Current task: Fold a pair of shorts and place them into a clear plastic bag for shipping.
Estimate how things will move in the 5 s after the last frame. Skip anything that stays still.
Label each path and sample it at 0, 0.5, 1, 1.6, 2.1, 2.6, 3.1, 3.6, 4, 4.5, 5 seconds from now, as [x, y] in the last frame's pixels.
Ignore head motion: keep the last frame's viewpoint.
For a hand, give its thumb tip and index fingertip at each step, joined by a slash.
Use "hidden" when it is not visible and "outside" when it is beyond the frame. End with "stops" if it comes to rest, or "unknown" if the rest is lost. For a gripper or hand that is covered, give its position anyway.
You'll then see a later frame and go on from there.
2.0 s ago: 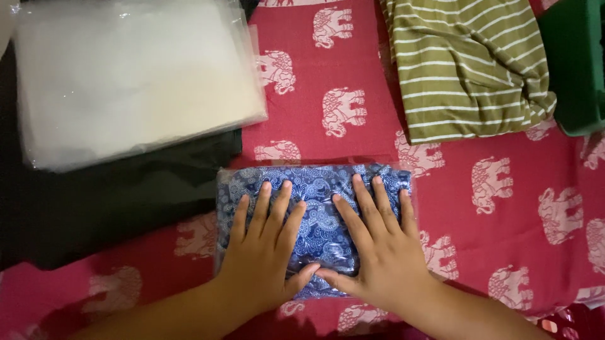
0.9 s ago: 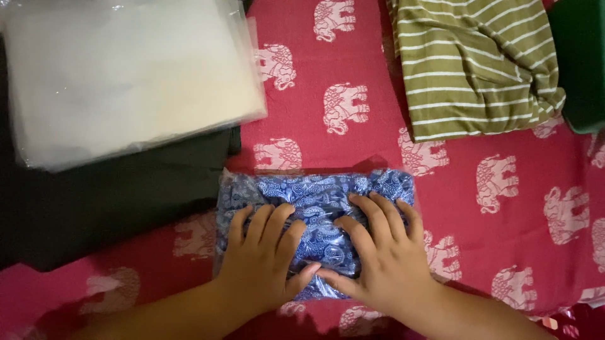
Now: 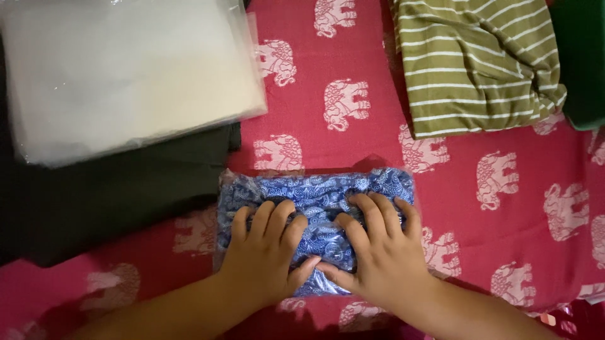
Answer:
left hand: [318, 257]/[301, 215] [317, 255]/[301, 216] [315, 251]/[303, 219] [314, 249]/[302, 226] [314, 257]/[301, 212] [315, 262]/[300, 200] [301, 262]/[300, 225] [265, 266]/[272, 232] [248, 271]/[245, 258] [227, 267]/[231, 259] [218, 251]/[221, 254]
right hand: [318, 259]/[342, 216] [317, 260]/[340, 217] [318, 253]/[339, 221] [318, 251]/[339, 220] [316, 260]/[340, 205] [316, 266]/[340, 197] [370, 251]/[370, 201] [406, 282]/[417, 230] [418, 253]/[423, 244] [414, 244]/[421, 237] [431, 248]/[417, 242]

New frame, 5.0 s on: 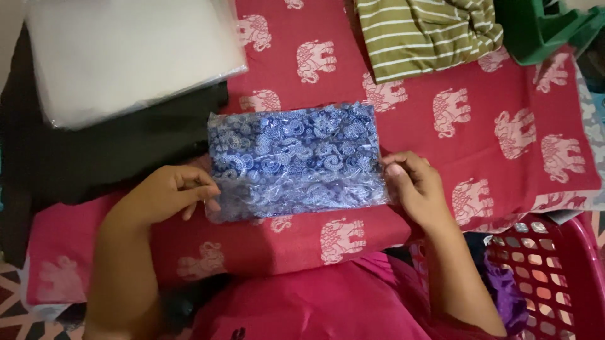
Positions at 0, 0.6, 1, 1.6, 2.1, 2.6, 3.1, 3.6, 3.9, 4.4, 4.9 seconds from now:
left hand: [212, 192]/[215, 197] [214, 194]/[218, 200] [210, 196]/[216, 198] [241, 198]/[241, 171] [388, 203]/[384, 186] [391, 187]/[394, 180] [406, 182]/[387, 189] [400, 179]/[397, 175] [420, 169]/[412, 158] [406, 189]/[406, 145] [340, 187]/[341, 184]
right hand: [394, 168]/[382, 166] [389, 174]/[389, 157] [398, 192]/[393, 182] [406, 184]/[407, 169] [409, 201]/[413, 164] [395, 200]/[402, 172] [390, 198]/[409, 170] [390, 197]/[409, 180] [392, 197]/[400, 180] [401, 188]/[403, 187] [391, 194]/[397, 180]

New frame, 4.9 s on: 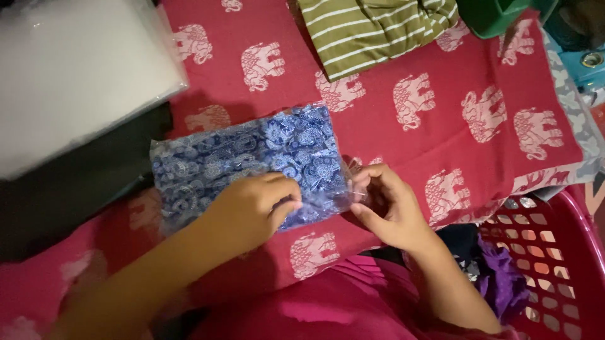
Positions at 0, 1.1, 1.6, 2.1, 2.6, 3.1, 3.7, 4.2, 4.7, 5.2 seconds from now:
blue paisley shorts in clear plastic bag: [251, 176] [243, 182] [244, 184] [240, 186] [236, 184] [250, 171] [256, 155] stops
left hand: [296, 206]/[297, 202] [206, 231]/[203, 231] [171, 240]/[172, 222] [161, 241]/[163, 243] [301, 272]/[316, 231] [297, 269]/[316, 209] [297, 229]/[316, 206] [296, 227]/[312, 209] stops
right hand: [354, 204]/[357, 189] [353, 174]/[351, 169] [353, 176]/[353, 168] [355, 174]/[354, 168] [354, 171]/[352, 163] [512, 69]/[501, 78] outside outside outside outside/[550, 3]

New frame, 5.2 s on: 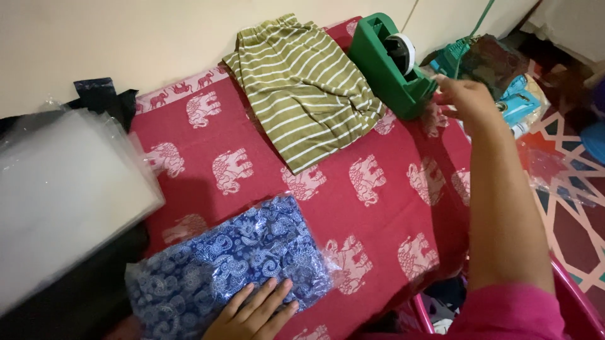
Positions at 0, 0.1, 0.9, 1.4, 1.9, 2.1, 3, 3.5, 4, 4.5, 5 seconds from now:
blue paisley shorts in clear plastic bag: [229, 274] [230, 275] [258, 270] [299, 208] [299, 208] [299, 208] [299, 208] [299, 208] [222, 315] outside outside
piece of clear tape: [429, 74] [431, 75] [429, 78] [424, 87] [420, 86] [418, 87] [428, 88] [438, 88] hidden hidden hidden
left hand: [282, 326]/[294, 302] [282, 327]/[293, 302] [285, 311]/[292, 284] [399, 138]/[405, 100] [406, 104]/[420, 84] [405, 97]/[421, 83] [407, 107]/[429, 62] [301, 335]/[294, 242] outside outside outside
right hand: [442, 77]/[439, 93] [444, 78]/[437, 94] [443, 82]/[429, 95] [427, 90]/[421, 98] [415, 91]/[412, 108] [414, 91]/[411, 109] [422, 90]/[416, 100] [442, 91]/[434, 95] unknown

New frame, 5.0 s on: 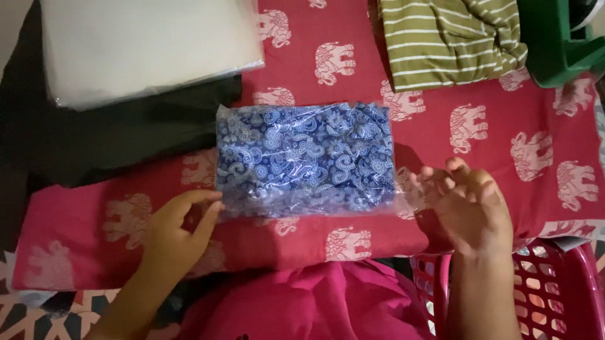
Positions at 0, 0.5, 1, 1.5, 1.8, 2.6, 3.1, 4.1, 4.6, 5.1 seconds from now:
blue paisley shorts in clear plastic bag: [305, 161] [301, 157] [297, 158] [294, 158] [295, 154] [297, 156] [293, 148] [292, 145] [293, 148] [294, 150]
piece of clear tape: hidden [416, 206] [407, 185] [416, 182] [419, 171] [378, 180] [310, 177] [310, 182] stops
left hand: [218, 210]/[216, 196] [215, 200]/[213, 191] [216, 201]/[200, 179] [310, 243]/[316, 196] [312, 244]/[318, 195] [310, 253]/[321, 199] [311, 258]/[323, 199] [314, 255]/[320, 198] stops
right hand: [489, 192]/[477, 202] [413, 216]/[425, 227] [411, 188]/[410, 195] [418, 184]/[418, 194] [420, 173]/[421, 186] [381, 193]/[394, 192] [313, 186]/[319, 182] [312, 188]/[323, 183] [313, 193]/[328, 183] [311, 195]/[326, 170]

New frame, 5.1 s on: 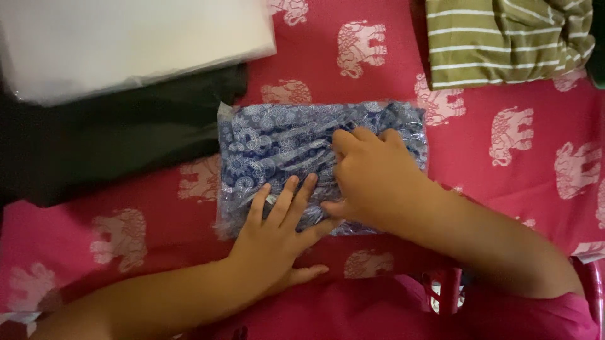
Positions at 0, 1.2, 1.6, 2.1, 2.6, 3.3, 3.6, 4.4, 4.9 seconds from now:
piece of clear tape: [334, 194] [343, 181] [345, 182] [348, 181] [347, 187] [347, 184] [347, 182] hidden hidden
left hand: [327, 271]/[337, 213] [322, 271]/[340, 215] [324, 272]/[343, 215] [321, 267]/[338, 214] [320, 269]/[336, 212] [322, 266]/[335, 210] [321, 266]/[336, 210] [288, 239]/[297, 203] [242, 217]/[241, 208]
right hand: [329, 205]/[349, 177] [347, 186]/[379, 141] [358, 172]/[384, 139] [370, 186]/[356, 176] [361, 198]/[353, 192] [358, 197]/[352, 179] [358, 190]/[353, 173] [416, 242]/[413, 227] [424, 234]/[417, 213]

